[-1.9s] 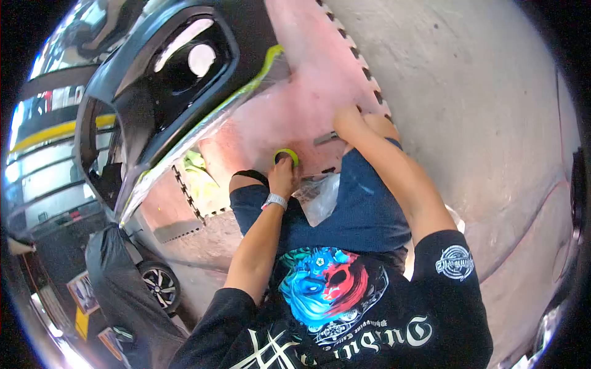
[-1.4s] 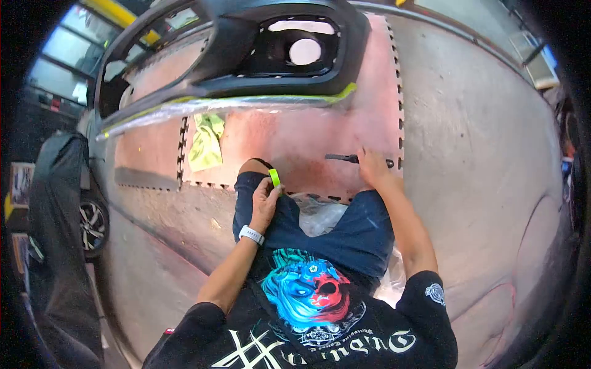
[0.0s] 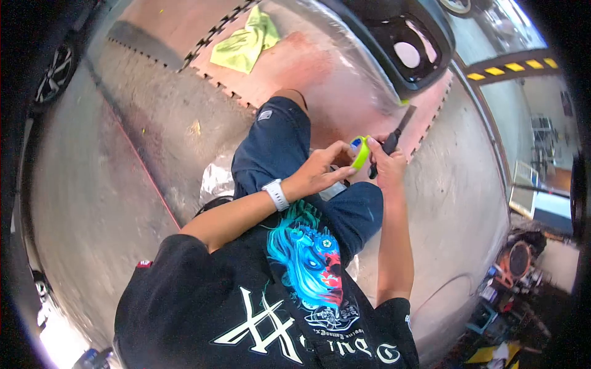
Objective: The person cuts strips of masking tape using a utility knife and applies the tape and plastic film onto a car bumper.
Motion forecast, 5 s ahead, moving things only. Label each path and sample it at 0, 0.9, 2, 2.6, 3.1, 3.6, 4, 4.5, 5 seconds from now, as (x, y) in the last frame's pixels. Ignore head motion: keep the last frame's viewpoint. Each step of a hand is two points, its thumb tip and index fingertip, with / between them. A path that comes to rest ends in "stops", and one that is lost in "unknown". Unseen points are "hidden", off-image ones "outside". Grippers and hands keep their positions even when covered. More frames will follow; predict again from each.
neon yellow masking tape roll: (358, 152) (321, 158) (318, 90) (307, 107) stops
black utility knife: (391, 143) (357, 140) (359, 145) (357, 150) (356, 148) (358, 147) (359, 149) hidden hidden
short strip of yellow tape: hidden (337, 111) (334, 79) (348, 69) (342, 69) hidden hidden hidden hidden
left hand: (353, 173)/(354, 158) (328, 132)/(335, 108) (339, 91)/(327, 68) (348, 70)/(333, 54) (351, 69)/(349, 67) (340, 66)/(341, 63) (349, 60)/(351, 57) (387, 63)/(389, 61) (401, 71)/(403, 70)
right hand: (370, 139)/(372, 139) (353, 142)/(360, 140) (358, 150)/(365, 140) (354, 155)/(362, 144) (353, 152)/(362, 144) (353, 150)/(364, 144) (355, 149)/(365, 146) (354, 154)/(365, 156) (353, 157)/(366, 160)

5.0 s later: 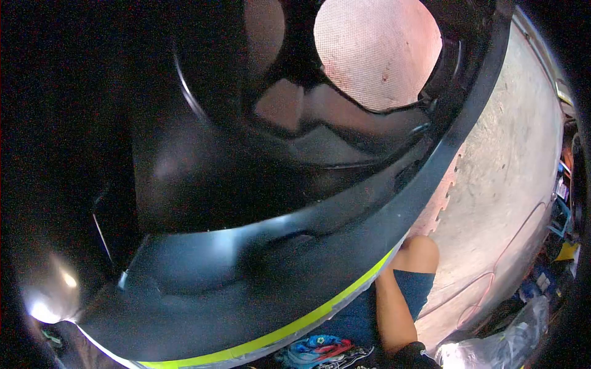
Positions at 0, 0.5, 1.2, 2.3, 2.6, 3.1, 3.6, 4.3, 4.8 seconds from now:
left hand: (378, 38)/(379, 28) (388, 39)/(388, 28) (321, 77)/(326, 59) (236, 189)/(282, 156) unknown
right hand: (369, 224)/(388, 215) (362, 225)/(378, 212) (363, 223)/(379, 217) (365, 232)/(381, 218) (366, 229)/(379, 220) (366, 229)/(379, 221) (363, 230)/(374, 221) (358, 238)/(370, 224) (366, 228)/(376, 217)

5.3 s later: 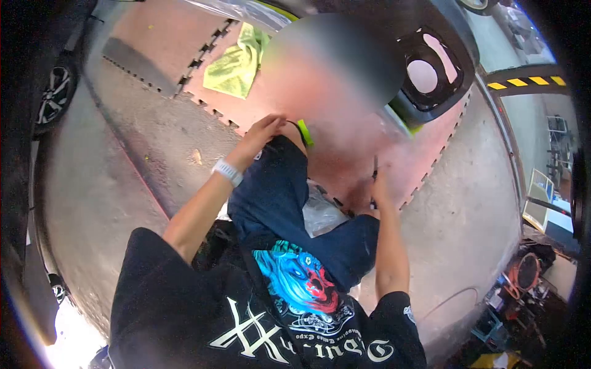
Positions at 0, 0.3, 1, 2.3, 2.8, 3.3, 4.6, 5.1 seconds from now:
black utility knife: (375, 175) (375, 174) (376, 179) (274, 291) hidden hidden hidden hidden
loose clear plastic film sheet: (320, 212) (320, 212) (320, 212) (231, 276) hidden hidden hidden hidden
left hand: (279, 121)/(286, 119) (226, 226)/(227, 212) (175, 248)/(172, 214) (94, 271)/(96, 264) unknown
right hand: (370, 178)/(376, 170) (372, 177)/(382, 168) (371, 180)/(382, 176) (261, 289)/(275, 290) unknown

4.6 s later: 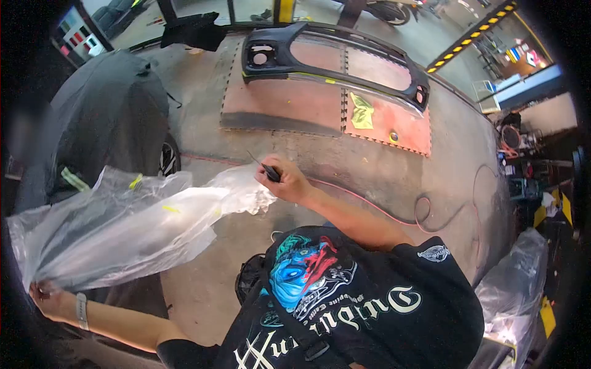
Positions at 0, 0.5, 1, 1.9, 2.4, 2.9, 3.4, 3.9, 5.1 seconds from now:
black utility knife: (271, 173) (325, 138) (319, 51) (294, 49) (305, 64) (273, 67) (275, 58) (287, 63) hidden
loose clear plastic film sheet: (148, 221) (202, 153) (270, 60) (227, 45) (241, 56) (239, 50) (231, 71) (220, 80) (275, 98)
left hand: (39, 283)/(34, 280) (117, 124)/(113, 119) (311, 66)/(313, 61) (239, 42)/(245, 36) (220, 73)/(223, 70) (215, 49)/(219, 43) (165, 93)/(164, 90) (120, 70)/(119, 68) (269, 100)/(272, 96)
right hand: (258, 176)/(262, 173) (316, 139)/(317, 140) (315, 57)/(305, 46) (289, 55)/(288, 53) (298, 67)/(298, 63) (268, 69)/(269, 68) (270, 59)/(270, 58) (279, 63)/(279, 63) (328, 97)/(329, 96)

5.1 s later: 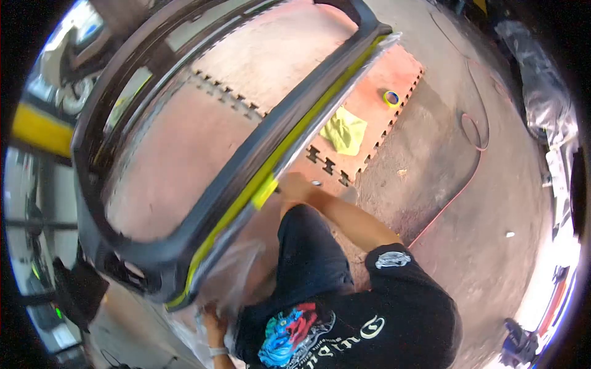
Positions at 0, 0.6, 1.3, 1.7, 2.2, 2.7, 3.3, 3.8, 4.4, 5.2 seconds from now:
neon yellow masking tape roll: (392, 99) (390, 92) (358, 276) (318, 345) outside outside outside outside outside outside
black utility knife: hidden hidden (315, 271) (290, 314) (325, 298) (286, 319) (287, 335) (268, 322) (258, 324) (273, 317)
loose clear plastic film sheet: (222, 291) (217, 309) (211, 329) stops
left hand: (224, 311)/(216, 302) (236, 300)/(231, 289) (281, 277)/(282, 264) (262, 307)/(267, 304) (272, 326)/(270, 322) (256, 333)/(254, 330) (253, 338)/(252, 331) (255, 338)/(250, 332) (250, 337)/(245, 331) (251, 347)/(234, 328)
right hand: (278, 191)/(275, 185) (381, 105)/(385, 97) (306, 279)/(303, 267) (287, 318)/(285, 314) (300, 304)/(295, 288) (262, 329)/(253, 307) (269, 334)/(262, 331) (255, 327)/(253, 323) (250, 330)/(252, 327) (269, 317)/(271, 315)

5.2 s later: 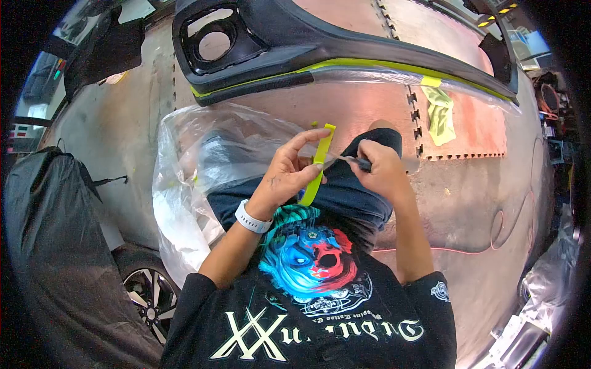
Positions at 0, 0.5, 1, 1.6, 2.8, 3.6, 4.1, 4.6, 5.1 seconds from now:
neon yellow masking tape roll: (309, 189) (302, 188) (274, 180) (275, 141) (294, 170) (285, 179) (281, 169) (279, 167) (270, 164)
black utility knife: (361, 163) (373, 130) (321, 3) (335, 66) (348, 146) (358, 120) (330, 38) (353, 4) outside
short strip of yellow tape: (325, 141) (326, 134) (311, 15) stops
short strip of yellow tape: hidden hidden hidden hidden (302, 122) (308, 124) (287, 112) (331, 22) (332, 24)
left hand: (321, 169)/(328, 134) (318, 169)/(309, 108) (276, 166)/(253, 110) (276, 145)/(242, 92) (304, 147)/(298, 106) (307, 159)/(290, 94) (286, 148)/(255, 90) (280, 150)/(247, 98) (270, 162)/(240, 107)
right hand: (353, 161)/(364, 158) (344, 138)/(353, 131) (306, 18)/(322, 11) (306, 78)/(317, 67) (337, 151)/(343, 136) (333, 129)/(341, 113) (303, 66)/(311, 49) (334, 28)/(340, 16) (330, 34)/(336, 11)

